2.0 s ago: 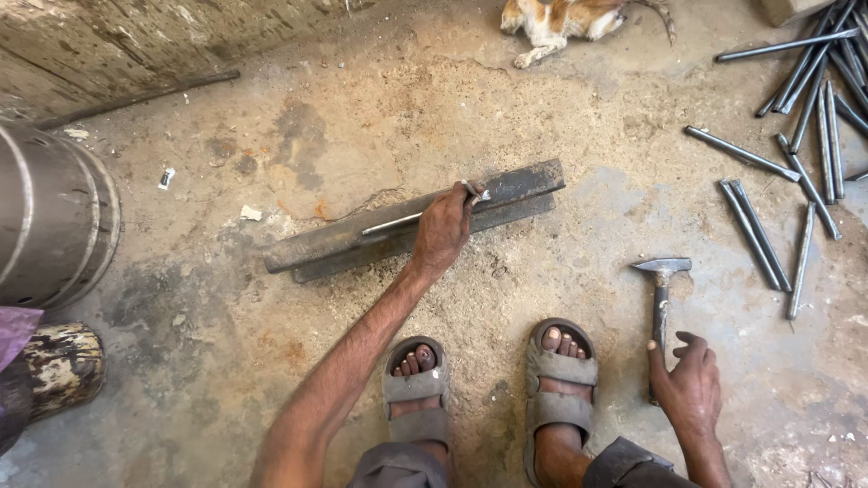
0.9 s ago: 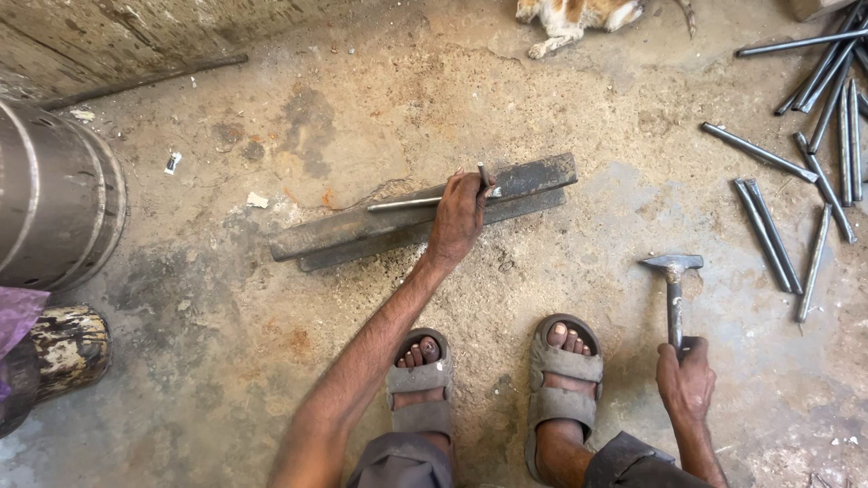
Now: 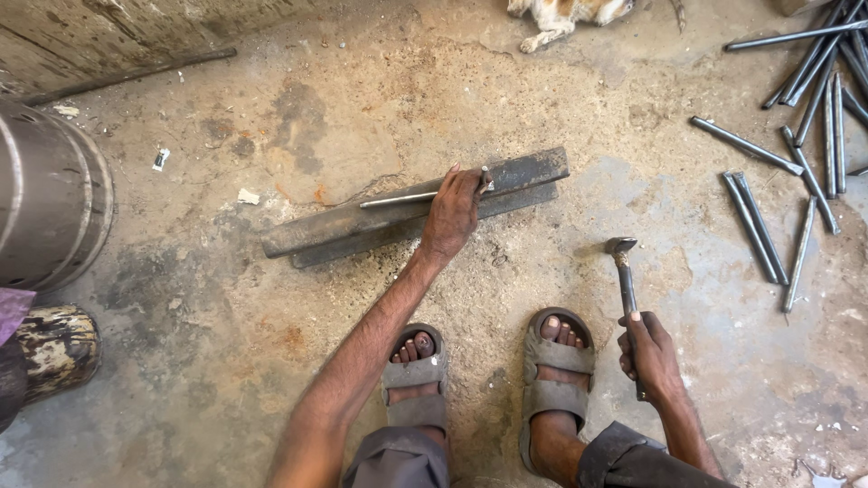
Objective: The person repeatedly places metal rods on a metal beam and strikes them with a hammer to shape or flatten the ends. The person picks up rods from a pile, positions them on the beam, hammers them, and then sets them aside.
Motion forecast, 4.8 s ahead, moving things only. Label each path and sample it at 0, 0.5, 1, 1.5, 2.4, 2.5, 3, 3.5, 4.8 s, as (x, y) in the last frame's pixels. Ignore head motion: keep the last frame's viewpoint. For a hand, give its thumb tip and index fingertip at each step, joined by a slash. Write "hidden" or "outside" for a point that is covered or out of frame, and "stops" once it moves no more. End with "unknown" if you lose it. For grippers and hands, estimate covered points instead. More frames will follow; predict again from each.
hammer: (629, 301) (619, 268) (565, 216) (558, 217) (618, 200) (576, 219) (614, 246) (585, 258) (598, 222)
short metal punch: (486, 178) (494, 177) hidden hidden (495, 173) (495, 172) (465, 160) (481, 177) (498, 171)
metal rod with flattened end: (423, 197) (426, 195) (427, 193) (427, 193) (427, 196) (426, 194) (423, 194) (425, 196) (426, 174)
right hand: (635, 317)/(621, 325) (624, 293)/(607, 306) (583, 249)/(580, 262) (570, 244)/(574, 264) (611, 240)/(589, 248) (589, 244)/(585, 234) (619, 268)/(592, 289) (593, 277)/(571, 299) (606, 251)/(588, 271)

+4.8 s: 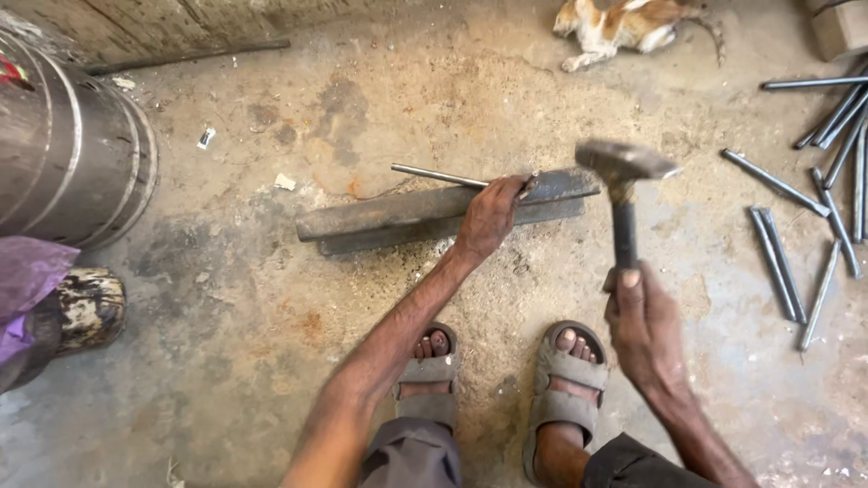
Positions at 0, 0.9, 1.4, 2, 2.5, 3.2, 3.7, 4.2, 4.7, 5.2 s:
hammer: (625, 241) (588, 203) (537, 151) (701, 272) (714, 319) stops
rusty metal beam: (448, 213) (448, 213) (448, 213) (448, 213) (448, 213) (449, 213) (447, 232) (450, 253) (459, 260) (454, 267)
short metal punch: (528, 183) (468, 146) (469, 156) (381, 319) (389, 330) stops
metal rod with flattened end: (458, 179) (523, 148) (538, 152) (665, 278) (654, 285) stops
left hand: (518, 191)/(526, 179) (479, 161)/(486, 156) (479, 173)/(485, 166) (375, 339)/(367, 334) (364, 260)/(333, 225) (365, 247)/(347, 206) (373, 278)/(355, 244) (378, 290)/(368, 266) (323, 248)/(284, 219) (311, 246)/(296, 230)
right hand: (631, 270)/(609, 288) (567, 232)/(574, 233) (506, 163)/(508, 174) (661, 259)/(663, 276) (696, 333)/(714, 348) (546, 200)/(546, 175) (561, 242)/(562, 209) (528, 279)/(541, 205) (644, 185)/(661, 169) (655, 185)/(625, 178)

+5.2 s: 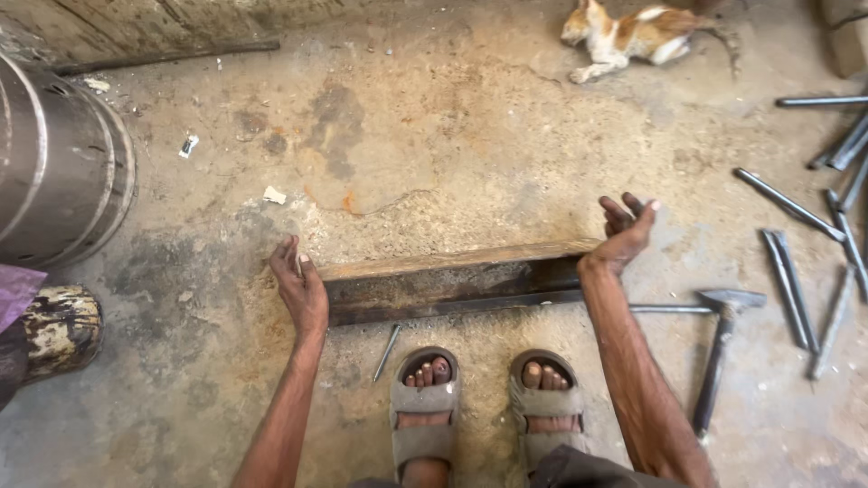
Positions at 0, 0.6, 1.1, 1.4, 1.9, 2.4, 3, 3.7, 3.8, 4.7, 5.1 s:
hammer: (715, 358) (715, 358) (715, 358) (715, 358) (715, 358) (715, 358) (715, 358) (703, 350) (702, 350) (716, 350) (655, 340)
rusty metal beam: (453, 282) (443, 233) (440, 197) (442, 211) stops
metal rod with flattened end: (660, 309) (660, 309) (660, 309) (660, 309) (645, 303) (588, 289) (510, 234) (485, 209) stops
left hand: (303, 258)/(287, 241) (273, 240)/(271, 228) (290, 143)/(296, 135) (275, 164)/(279, 150) (378, 228)/(373, 204) (541, 318)/(538, 295) (473, 248)/(467, 238) (455, 222)/(469, 208) (452, 222)/(470, 209) (395, 274)/(391, 270) (380, 352)/(368, 343)
right hand: (663, 201)/(630, 191) (562, 176)/(570, 148) (573, 184)/(605, 142) (657, 258)/(671, 244) (641, 304)/(641, 292) (587, 287)/(589, 274) (608, 324)/(638, 298) (677, 394)/(706, 389) (679, 393)/(707, 387) (692, 364)/(705, 379) (644, 369)/(643, 376)

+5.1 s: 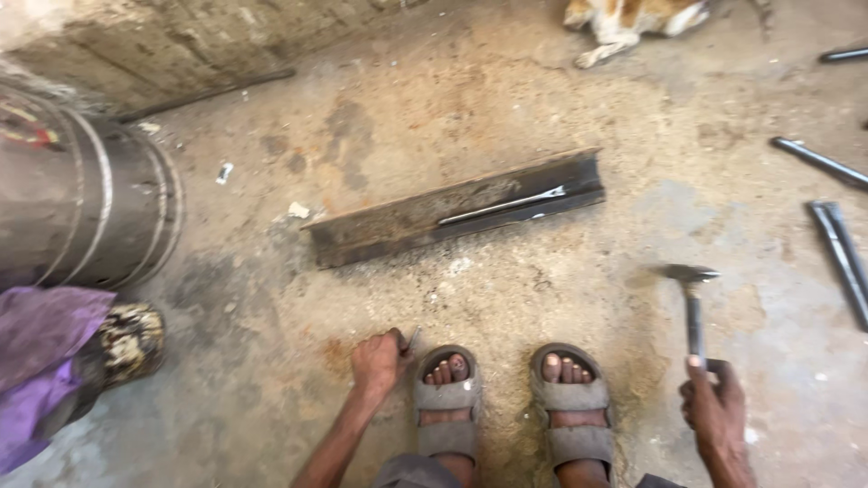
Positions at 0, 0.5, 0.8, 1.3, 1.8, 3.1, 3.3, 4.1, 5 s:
hammer: (696, 332) (674, 322) (671, 326) (656, 316) (622, 209) (661, 196) (675, 261) (665, 320) (664, 318)
short metal punch: (411, 342) (530, 193) (550, 178) (554, 173) hidden (564, 176) (533, 179) (503, 196) (487, 277)
metal rod with flattened end: (502, 206) (502, 206) (502, 206) (502, 206) (502, 206) (502, 206) (502, 206) (507, 209) (518, 284)
left hand: (413, 354)/(401, 345) (532, 197)/(536, 187) (541, 186)/(547, 167) (543, 183)/(552, 165) (547, 183)/(569, 151) (547, 178)/(563, 160) (538, 188)/(543, 182) (504, 216)/(496, 192) (516, 304)/(517, 297)
right hand: (693, 363)/(693, 372) (672, 354)/(672, 353) (666, 353)/(665, 355) (666, 341)/(656, 349) (640, 232)/(645, 259) (675, 231)/(669, 268) (686, 294)/(673, 322) (669, 338)/(659, 366) (669, 337)/(657, 366)

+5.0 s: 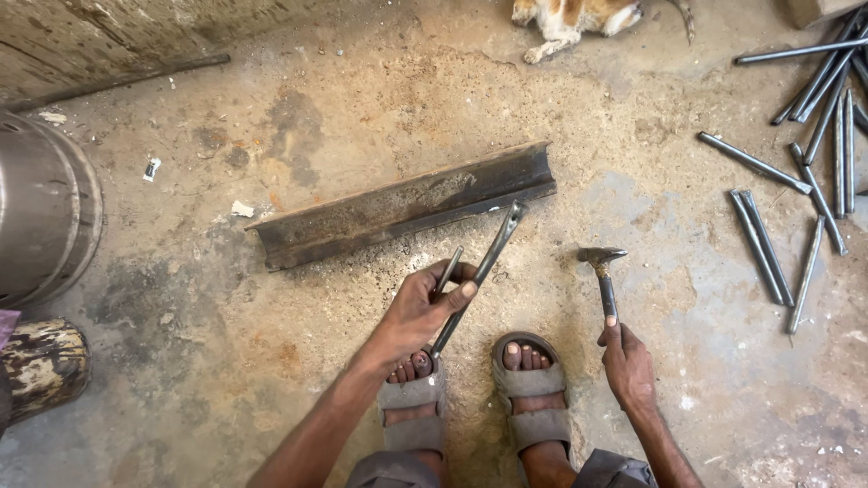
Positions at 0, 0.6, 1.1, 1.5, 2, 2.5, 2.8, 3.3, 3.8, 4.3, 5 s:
hammer: (609, 301) (609, 300) (609, 301) (614, 290) (604, 284) (593, 311) stops
short metal punch: (448, 272) (452, 283) (457, 289) (362, 311) (363, 329) (363, 346) (351, 330) (390, 305) (436, 296) (426, 273) (482, 182)
metal rod with flattened end: (479, 278) (487, 292) (489, 298) (380, 304) (242, 352) (240, 353) (240, 353) (240, 353) (240, 353) (240, 353) hidden
metal rod with flattened end: (757, 248) (757, 248) (757, 248) (757, 248) (757, 248) (757, 248) (744, 236) (746, 239) (650, 256) (526, 252) (509, 181)
left hand: (476, 297)/(476, 289) (483, 314)/(482, 296) (482, 317)/(485, 306) (382, 310)/(380, 297) (259, 347)/(243, 353) (372, 340)/(372, 353) (359, 327)/(363, 338) (397, 310)/(400, 322) (452, 303)/(446, 306) (452, 291)/(447, 275) (477, 203)/(471, 182)
right hand: (613, 319)/(603, 345) (614, 318)/(603, 345) (613, 318)/(603, 344) (620, 296)/(611, 310) (609, 297)/(615, 298) (675, 273)/(711, 266) (756, 263)/(775, 260) (747, 273)/(761, 269) (646, 274)/(637, 282) (526, 260)/(529, 261) (507, 246)/(517, 213)

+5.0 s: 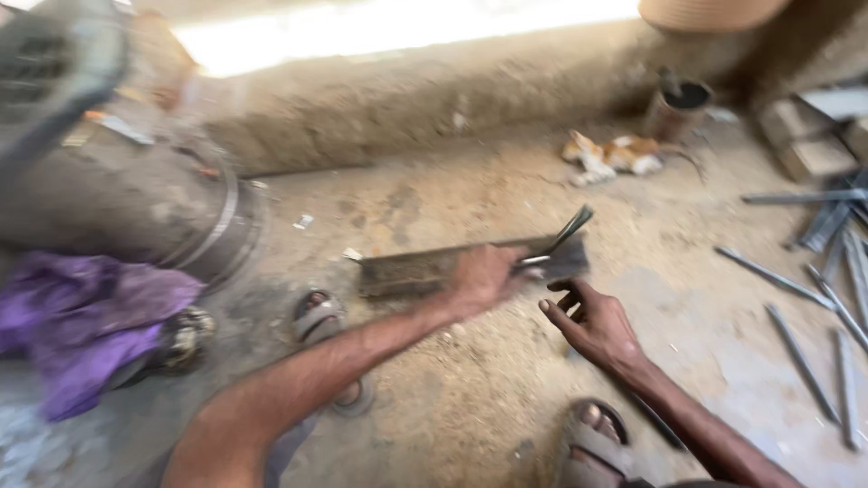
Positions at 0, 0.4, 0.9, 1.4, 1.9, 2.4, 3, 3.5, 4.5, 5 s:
hammer: (648, 413) (648, 413) (619, 394) (625, 393) (621, 388) (619, 388) (618, 389) (622, 386) (618, 379) (615, 381)
short metal punch: (532, 262) (505, 284) (517, 296) (510, 286) (509, 282) (508, 292) (505, 286) (504, 283) (544, 262) (541, 266)
metal rod with flattened end: (549, 249) (507, 277) (516, 287) (515, 285) (515, 287) (515, 287) (513, 288) (511, 286) (503, 287) (503, 287)
left hand: (526, 275)/(523, 263) (488, 287)/(494, 277) (499, 293)/(507, 283) (508, 292)/(506, 284) (506, 293)/(505, 282) (492, 295)/(500, 284) (501, 295)/(501, 278) (499, 293)/(501, 277) (547, 271)/(553, 265) (537, 276)/(547, 264)
right hand: (547, 308)/(558, 289) (631, 406)/(653, 395) (637, 447)/(655, 435) (651, 439)/(665, 434) (644, 441)/(657, 437) (640, 440)/(655, 435) (638, 442)/(653, 437) (637, 434)/(647, 438) (628, 416)/(635, 419) (628, 420)/(630, 426)

